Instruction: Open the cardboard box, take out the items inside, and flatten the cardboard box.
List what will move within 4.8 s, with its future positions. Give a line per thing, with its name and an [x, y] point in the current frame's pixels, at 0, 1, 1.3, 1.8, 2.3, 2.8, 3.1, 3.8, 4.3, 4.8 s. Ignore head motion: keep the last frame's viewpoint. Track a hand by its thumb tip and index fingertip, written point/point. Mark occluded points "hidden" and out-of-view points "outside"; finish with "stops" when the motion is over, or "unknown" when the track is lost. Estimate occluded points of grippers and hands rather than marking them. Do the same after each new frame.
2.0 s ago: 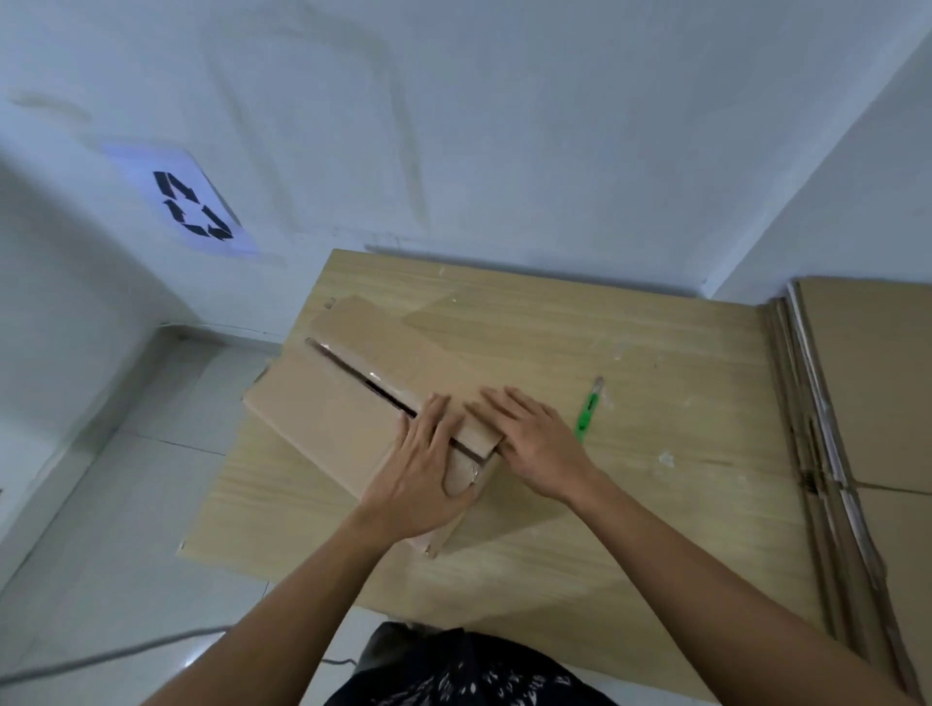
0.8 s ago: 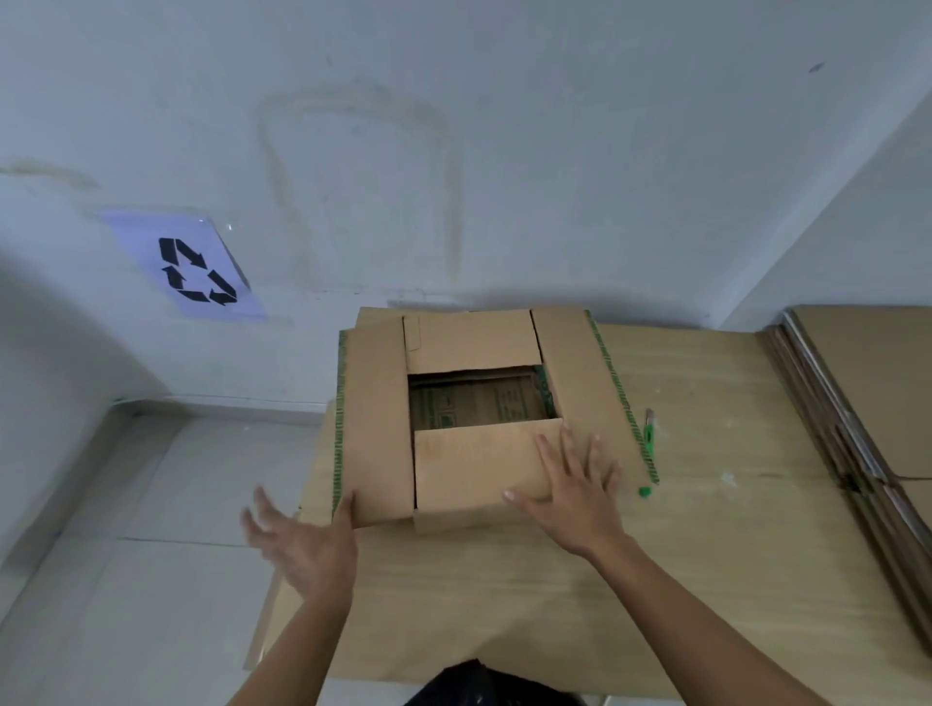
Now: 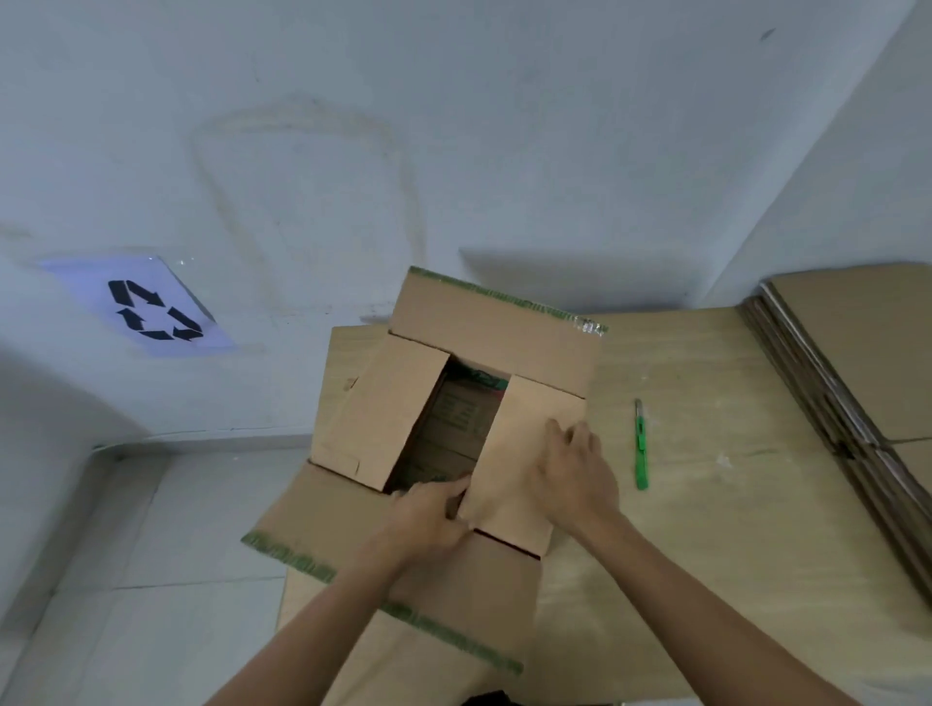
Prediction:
cardboard box with green print inside: [444, 444] [437, 443] [448, 434] [441, 441] [443, 416] [412, 371] [456, 372] [455, 434] [466, 446] [455, 438]
left hand: [473, 513]/[477, 472] [350, 484]/[304, 439] [341, 477]/[306, 443] [308, 489]/[312, 468] [243, 514]/[251, 502] [304, 410]/[353, 415] [362, 421]/[364, 432] [419, 461]/[364, 419] [451, 503]/[384, 455] [324, 515]/[315, 459]
right hand: [537, 460]/[552, 424] [524, 445]/[564, 398] [610, 479]/[606, 438] [437, 544]/[444, 490] [436, 487]/[451, 475] [489, 357]/[466, 352] [546, 371]/[526, 383] [536, 430]/[570, 414] [506, 475]/[539, 408] [546, 465]/[556, 420]

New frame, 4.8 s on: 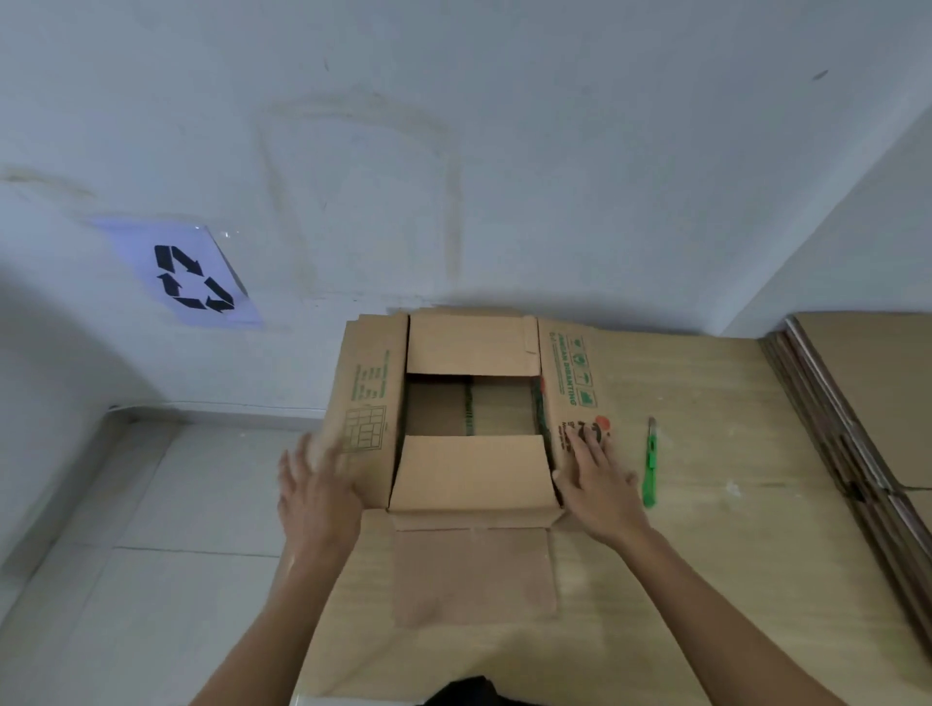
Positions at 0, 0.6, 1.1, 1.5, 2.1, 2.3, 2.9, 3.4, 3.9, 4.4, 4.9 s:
cardboard box with green print inside: [472, 429] [476, 413] [466, 421] [486, 421] [501, 425] [463, 430] [465, 388] [427, 368] [466, 380] [475, 448] [476, 480]
left hand: [338, 487]/[335, 432] [473, 425]/[473, 422] [415, 538]/[392, 551] [438, 510]/[444, 505] [463, 538]/[464, 545] [393, 506]/[423, 505] [428, 375]/[440, 372] [423, 396]/[424, 378] [516, 393]/[496, 332] [394, 436]/[403, 459] [417, 464]/[380, 412]
right hand: [558, 466]/[571, 424] [539, 405]/[542, 356] [529, 313]/[526, 307] [539, 304]/[547, 319] [580, 323]/[576, 338] [615, 343]/[612, 369] [564, 494]/[531, 456] [462, 453]/[492, 353] [491, 330]/[478, 298] [565, 433]/[550, 422] [532, 459]/[558, 412]

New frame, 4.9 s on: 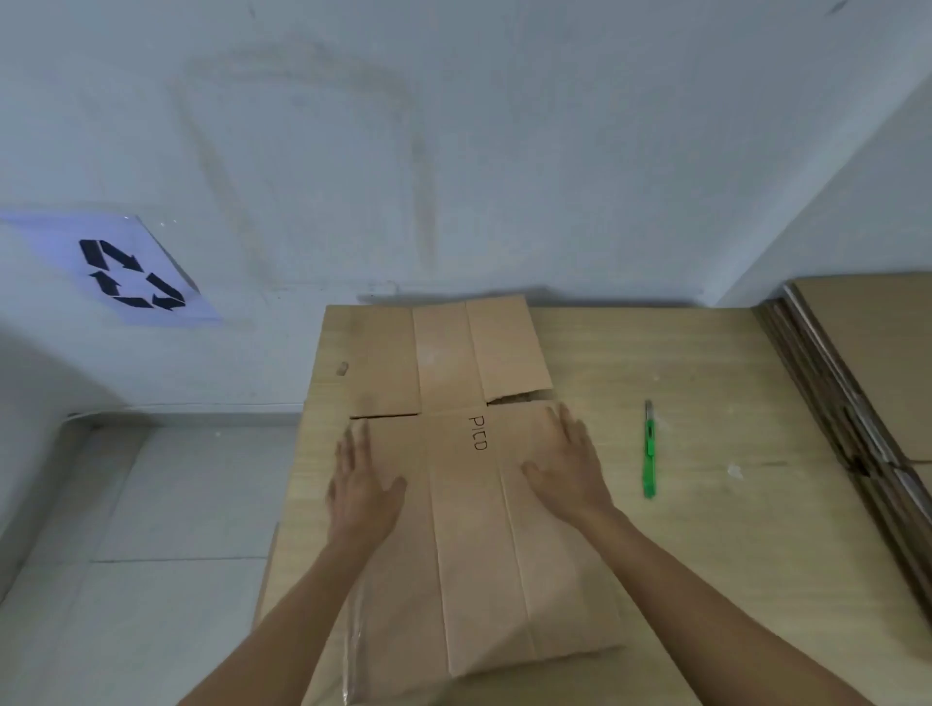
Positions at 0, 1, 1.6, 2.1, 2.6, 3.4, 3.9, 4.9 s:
cardboard box with green print inside: [466, 488] [462, 492] [617, 408] outside outside outside outside [919, 429]
left hand: [401, 474]/[356, 421] [370, 440]/[331, 438] [589, 299]/[585, 306] outside outside outside outside [859, 500]/[834, 479]
right hand: [525, 461]/[551, 407] [535, 447]/[556, 430] [771, 449]/[792, 434] outside outside outside outside outside

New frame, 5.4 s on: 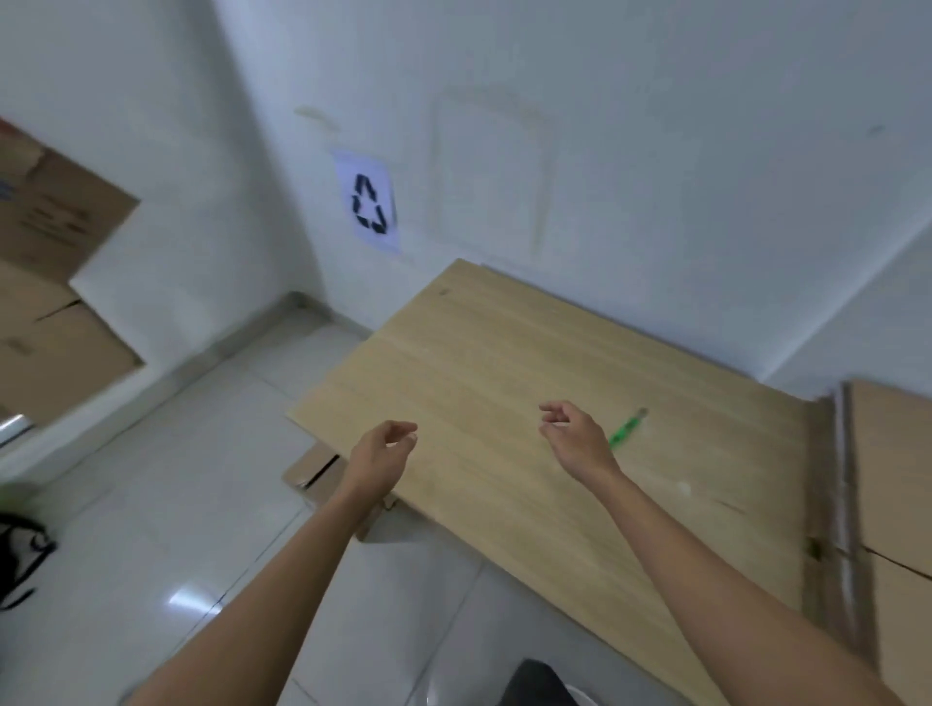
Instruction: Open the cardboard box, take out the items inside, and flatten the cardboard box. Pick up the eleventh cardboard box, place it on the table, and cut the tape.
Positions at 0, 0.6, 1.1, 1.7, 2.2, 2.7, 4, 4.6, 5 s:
taped brown cardboard box: [317, 475] [317, 475] [317, 475] [317, 475] [348, 460] [324, 435] [262, 253] [378, 234] [442, 282]
left hand: [411, 431]/[417, 429] [257, 350]/[265, 351] [249, 308]/[257, 313] [293, 370]/[297, 375] [339, 440]/[335, 444] [321, 409]/[317, 418] [284, 274]/[296, 267] [410, 229]/[417, 253] [449, 295]/[464, 282]
right hand: [545, 427]/[538, 413] [380, 323]/[380, 317] [337, 299]/[348, 297] [340, 407]/[356, 412] [359, 466]/[379, 487] [337, 439]/[349, 460] [260, 316]/[309, 287] [360, 327]/[411, 277] [491, 314]/[518, 364]

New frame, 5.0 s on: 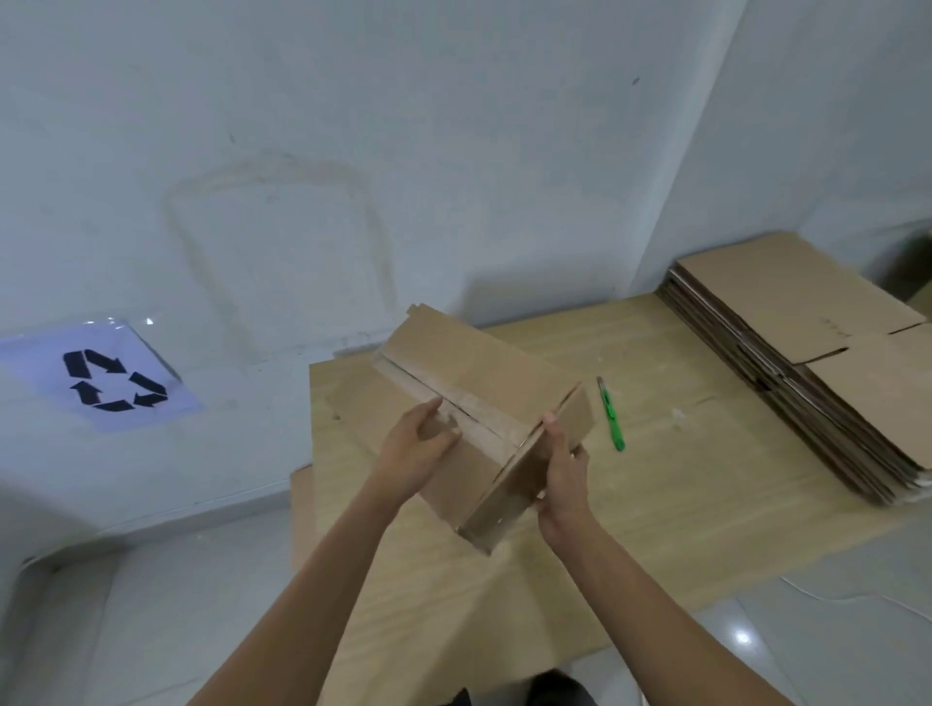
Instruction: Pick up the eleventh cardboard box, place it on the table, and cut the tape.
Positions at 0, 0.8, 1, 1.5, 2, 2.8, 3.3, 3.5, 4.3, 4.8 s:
taped brown cardboard box: [463, 422] [499, 414] [528, 430] [548, 443] [554, 434] [551, 435] [549, 435] [547, 431] [546, 423] [538, 421]
green utility knife: [610, 415] [611, 415] [614, 411] [568, 336] [477, 394] [467, 399] [491, 407] [517, 411] [595, 431] [656, 439]
left hand: [454, 426]/[440, 397] [526, 447]/[481, 406] [533, 447]/[501, 414] [449, 402]/[432, 402] [452, 393]/[437, 417] [445, 400]/[436, 418] [446, 398]/[434, 417] [445, 397]/[434, 417] [522, 412]/[504, 386] [517, 407]/[501, 381]
right hand: [544, 415]/[556, 433] [602, 402]/[618, 401] [608, 409]/[618, 402] [567, 342]/[567, 350] [479, 389]/[491, 396] [471, 394]/[480, 399] [496, 400]/[507, 404] [524, 401]/[538, 406] [601, 423]/[612, 427] [659, 430]/[686, 440]

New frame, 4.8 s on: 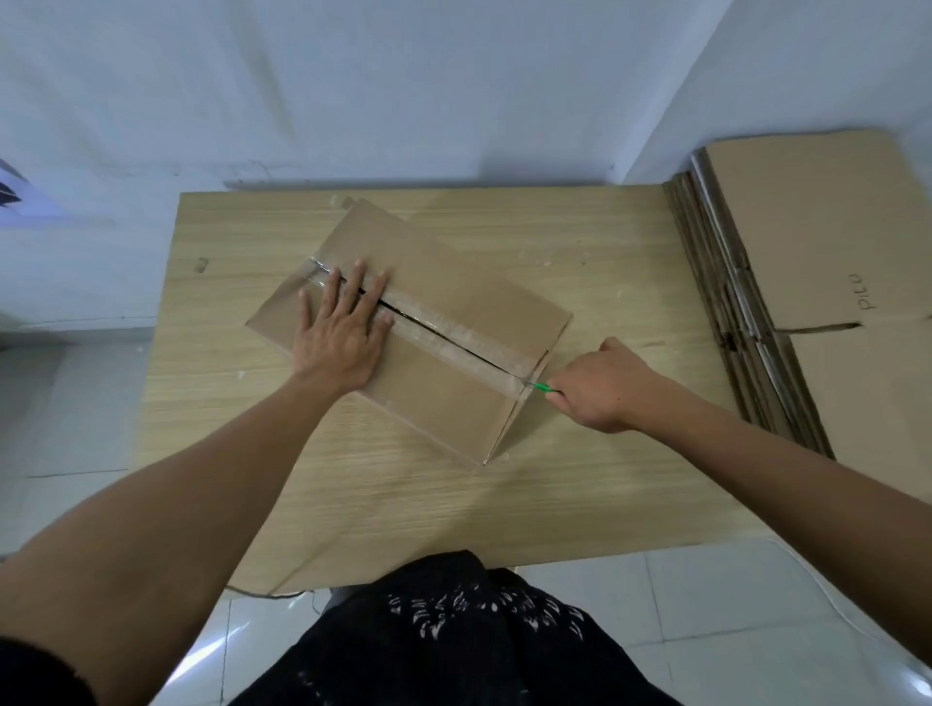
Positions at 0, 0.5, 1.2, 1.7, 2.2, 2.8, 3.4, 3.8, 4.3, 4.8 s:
taped brown cardboard box: [412, 332] [411, 339] [402, 347] [395, 350] [383, 416] [384, 417] [390, 415] [407, 414] [372, 384] [376, 345]
green utility knife: [545, 389] [598, 416] [559, 454] [555, 447] [536, 376] [548, 416] [560, 495] [559, 367] [574, 391] [531, 379]
left hand: [386, 310]/[380, 270] [404, 303]/[380, 286] [550, 349]/[547, 298] [550, 340]/[533, 298] [512, 321]/[453, 306] [510, 316]/[451, 302] [507, 310]/[448, 299] [415, 323]/[357, 296] [299, 317]/[256, 357] [310, 354]/[282, 289]
right hand: [549, 381]/[577, 400] [598, 416]/[607, 432] [551, 412]/[549, 453] [544, 408]/[548, 445] [547, 388]/[546, 401] [558, 420]/[566, 444] [525, 470]/[538, 474] [532, 364]/[549, 353] [539, 378]/[563, 378] [503, 367]/[524, 370]

